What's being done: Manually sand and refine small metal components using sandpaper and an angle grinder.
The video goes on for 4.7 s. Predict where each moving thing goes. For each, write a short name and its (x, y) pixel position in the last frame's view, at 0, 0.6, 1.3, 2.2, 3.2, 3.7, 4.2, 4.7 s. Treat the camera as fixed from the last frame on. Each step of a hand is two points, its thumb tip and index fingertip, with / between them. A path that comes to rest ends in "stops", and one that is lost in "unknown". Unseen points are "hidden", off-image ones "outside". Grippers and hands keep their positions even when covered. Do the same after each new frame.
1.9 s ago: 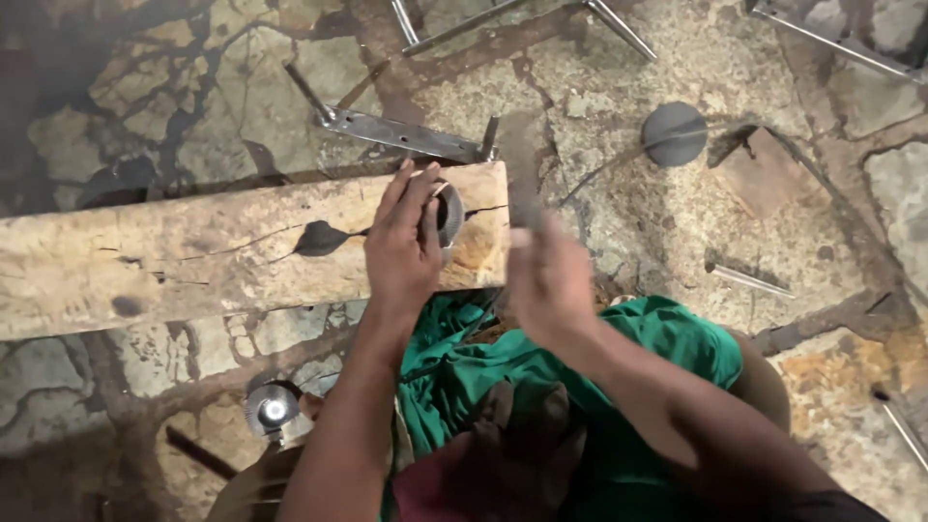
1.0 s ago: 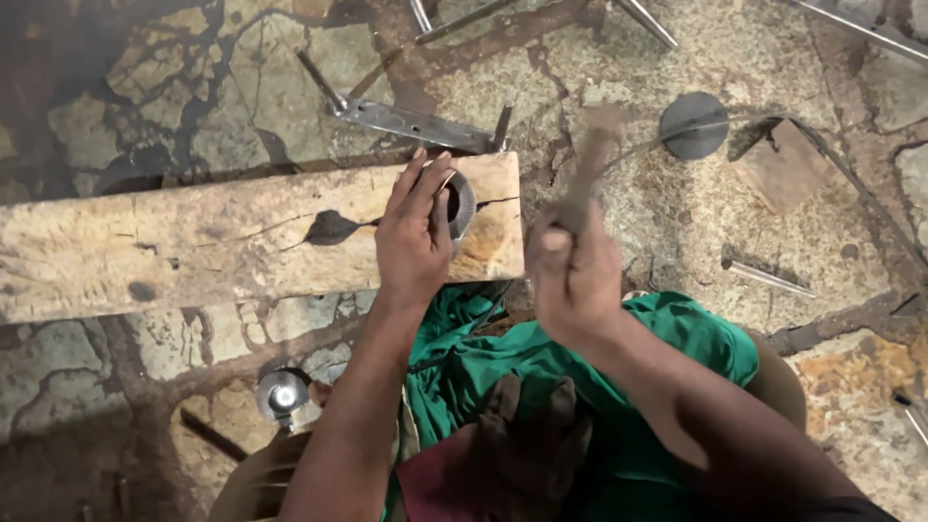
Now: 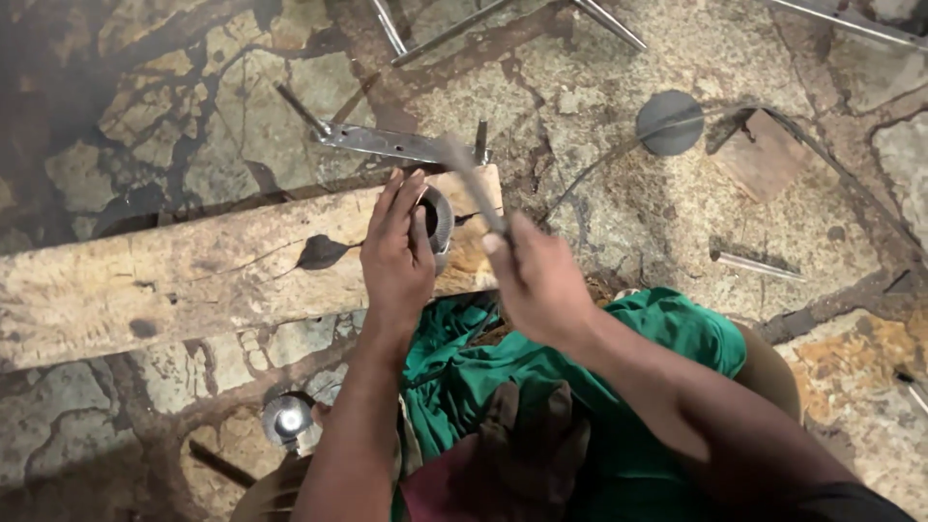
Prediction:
teal angle grinder with flap disc: (434, 245) (437, 245) (440, 245) (437, 246) (433, 252) (430, 257) (397, 277) (397, 277)
thick dark metal rod: (477, 193) (462, 214) (468, 205) (536, 169) (572, 120) (566, 136) (485, 200) (490, 207)
small tan sandpaper strip: hidden hidden hidden hidden hidden hidden (456, 238) (454, 276)
left hand: (421, 206)/(423, 175) (425, 208)/(428, 182) (426, 206)/(429, 180) (426, 205)/(427, 181) (409, 202)/(416, 174) (408, 205)/(425, 197) (455, 259)/(442, 230) (421, 325)/(423, 301)
right hand: (489, 244)/(504, 251) (487, 248)/(501, 250) (495, 239)/(507, 240) (506, 234)/(514, 233) (563, 175)/(547, 184) (537, 187)/(531, 183) (474, 240)/(485, 240) (476, 252)/(489, 251)

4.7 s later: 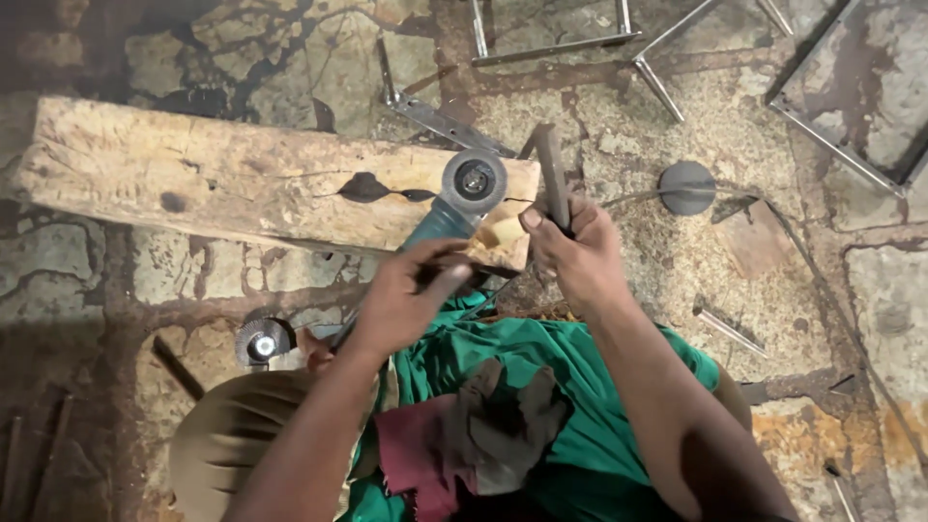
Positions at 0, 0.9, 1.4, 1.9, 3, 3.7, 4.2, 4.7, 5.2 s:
teal angle grinder with flap disc: (436, 231) (436, 231) (436, 231) (436, 231) (441, 226) (415, 226) stops
thick dark metal rod: (554, 180) (593, 165) (604, 184) (545, 212) (597, 176) (580, 173) (579, 171) (577, 172) (558, 188)
small tan sandpaper strip: (503, 232) (460, 221) (449, 221) (478, 217) (548, 179) (537, 181) (536, 177) (532, 176) (513, 185)
left hand: (461, 267)/(466, 249) (431, 216)/(436, 211) (428, 215)/(429, 211) (444, 212)/(445, 204) (433, 254)/(434, 199) (494, 248)/(449, 172) (480, 238)/(448, 171) (482, 246)/(452, 176) (486, 247)/(451, 183)
right hand: (530, 215)/(539, 219) (583, 176)/(560, 173) (579, 182)/(577, 204) (506, 228)/(509, 221) (561, 180)/(571, 183) (551, 179)/(549, 180) (550, 180)/(547, 181) (541, 192)/(550, 177) (527, 199)/(536, 188)

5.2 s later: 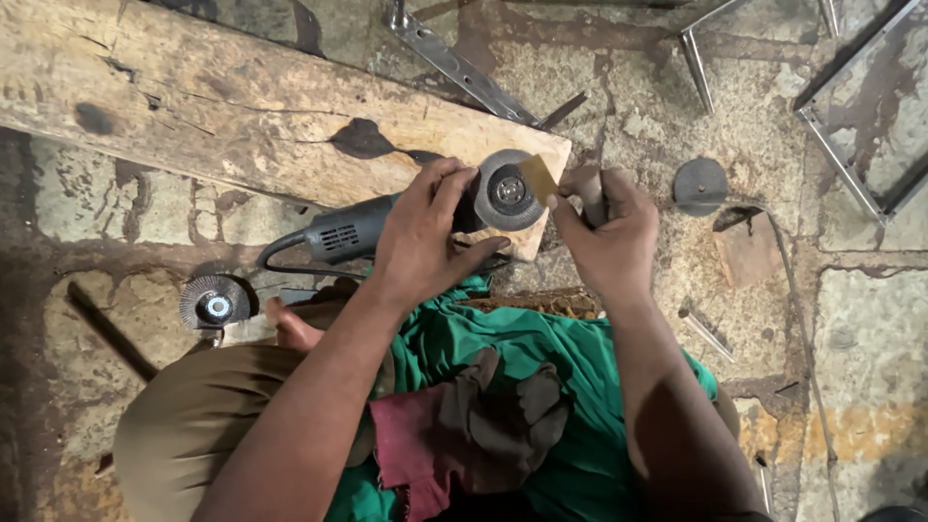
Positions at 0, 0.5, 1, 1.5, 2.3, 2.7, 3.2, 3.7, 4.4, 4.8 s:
teal angle grinder with flap disc: (418, 216) (416, 216) (416, 213) (416, 214) (397, 152) (399, 155) (414, 174) (429, 191) stops
thick dark metal rod: (592, 196) (550, 208) (553, 205) (577, 199) (538, 215) (527, 215) (522, 215) (520, 218) (526, 207) (527, 212)
small tan sandpaper strip: (539, 180) (509, 181) (515, 175) (537, 166) (519, 224) (506, 223) hidden hidden hidden hidden
left hand: (496, 246)/(471, 166) (498, 259)/(482, 159) (499, 259)/(479, 160) (499, 257)/(476, 159) (425, 192)/(395, 137) (416, 183)/(388, 129) (426, 202)/(409, 166) (448, 225)/(412, 166) (443, 217)/(413, 152) (445, 217)/(414, 150)
right hand: (554, 200)/(565, 189) (536, 203)/(543, 185) (542, 193)/(551, 187) (560, 189)/(569, 179) (529, 229)/(537, 215) (515, 228)/(525, 220) (512, 225)/(521, 215) (510, 225)/(518, 218) (524, 217)/(529, 217) (526, 224)/(531, 223)

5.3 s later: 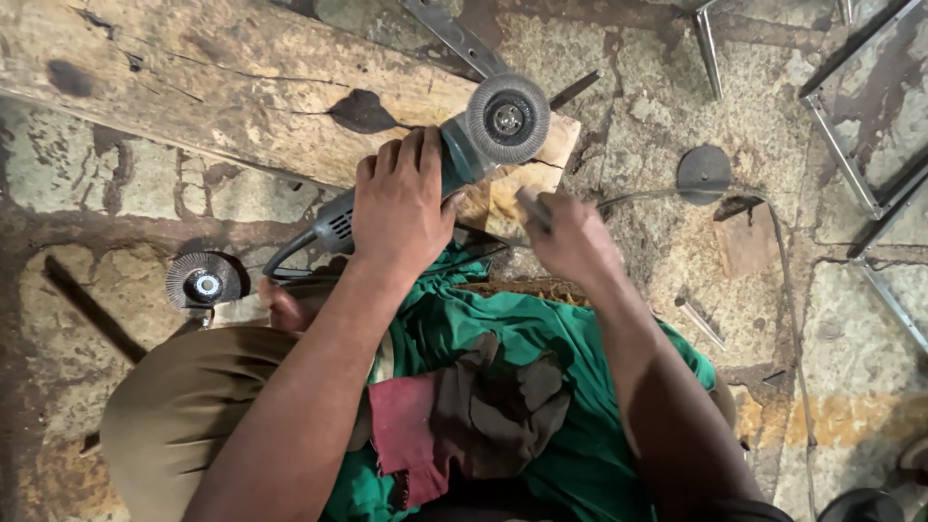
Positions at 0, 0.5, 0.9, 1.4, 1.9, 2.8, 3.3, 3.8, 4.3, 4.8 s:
teal angle grinder with flap disc: (439, 165) (440, 166) (440, 167) (440, 167) (440, 167) (439, 169) (441, 177) (438, 175) (437, 174) (430, 182)
thick dark metal rod: (536, 209) (559, 192) (543, 185) (549, 182) (540, 190) (547, 202) (566, 188) (556, 192) (565, 184) (554, 214)
left hand: (455, 201)/(427, 125) (452, 201)/(432, 128) (451, 204)/(431, 130) (454, 201)/(431, 127) (453, 201)/(430, 128) (453, 202)/(432, 129) (448, 209)/(431, 146) (460, 209)/(430, 139) (473, 202)/(439, 133) (515, 241)/(495, 231)
right hand: (533, 220)/(538, 225) (551, 201)/(561, 206) (537, 194)/(546, 197) (543, 195)/(553, 203) (536, 200)/(547, 210) (542, 210)/(550, 219) (555, 200)/(560, 207) (547, 196)/(557, 206) (553, 195)/(563, 204) (555, 230)/(552, 228)

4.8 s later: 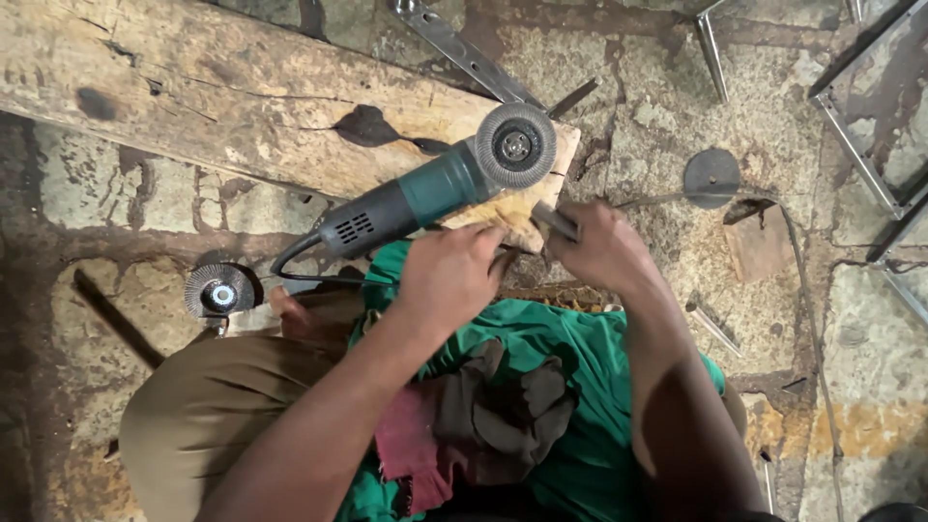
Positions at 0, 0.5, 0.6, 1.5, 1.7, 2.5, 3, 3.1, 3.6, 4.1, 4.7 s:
thick dark metal rod: (557, 222) (545, 242) (545, 245) (578, 216) (565, 213) (545, 217) (537, 228) (537, 229) (538, 227) (536, 223) (539, 218)
small tan sandpaper strip: (531, 232) (512, 231) (510, 233) (540, 219) (536, 213) (516, 213) stops
left hand: (516, 251)/(496, 240) (516, 248)/(505, 244) (513, 251)/(503, 246) (507, 250)/(496, 242) (491, 296)/(509, 251) (517, 322)/(527, 252) (509, 335)/(528, 261) (505, 339)/(526, 265) (499, 330)/(526, 272) (489, 319)/(518, 271) (484, 310)/(518, 266)
right hand: (558, 238)/(555, 236) (545, 261)/(544, 253) (539, 262)/(543, 254) (549, 239)/(569, 245) (543, 225)/(566, 241) (539, 226)/(546, 235) (537, 236)/(534, 235) (535, 238)/(533, 234) (540, 238)/(542, 240) (532, 232)/(533, 233) (537, 228)/(540, 235)

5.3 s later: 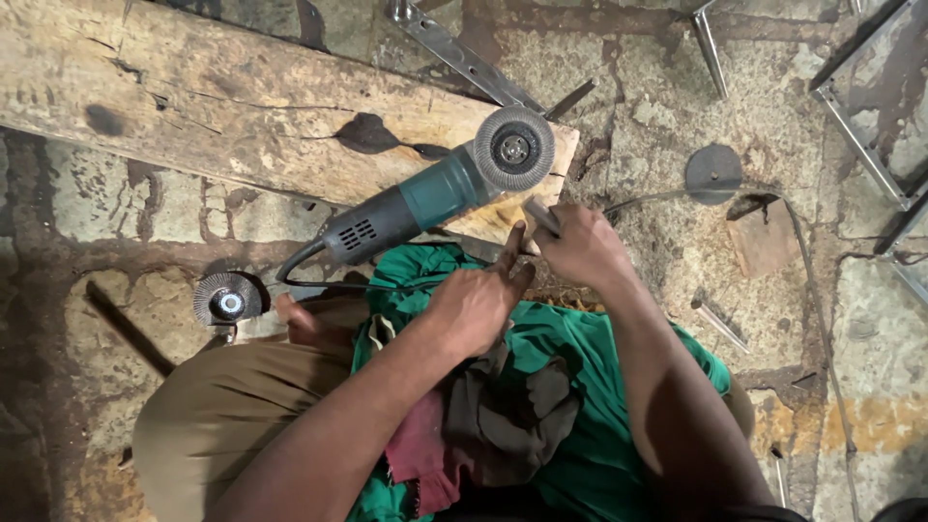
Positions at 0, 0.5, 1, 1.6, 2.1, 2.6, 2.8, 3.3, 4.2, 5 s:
teal angle grinder with flap disc: (431, 194) (431, 194) (431, 194) (431, 194) (431, 194) (441, 197) (443, 215) stops
thick dark metal rod: (544, 218) (535, 229) (546, 205) (544, 209) (560, 199) (609, 172) (612, 167) (605, 174) (591, 189) (613, 169)
small tan sandpaper strip: (512, 215) (508, 221) (516, 213) (515, 211) (528, 206) (582, 156) (584, 153) (569, 158) (532, 181) (564, 160)
left hand: (481, 314)/(526, 260) (478, 316)/(518, 258) (487, 304)/(519, 263) (485, 303)/(518, 262) (511, 256)/(521, 229) (469, 220)/(445, 157) (463, 235)/(454, 171) (499, 225)/(474, 155) (490, 202)/(484, 194) (502, 219)/(487, 154)
right hand: (543, 232)/(547, 238) (535, 242)/(537, 244) (540, 215)/(550, 216) (536, 218)/(547, 221) (551, 209)/(557, 216) (577, 183)/(597, 186) (579, 179)/(599, 187) (574, 183)/(586, 174) (563, 193)/(568, 195) (585, 171)/(597, 173)

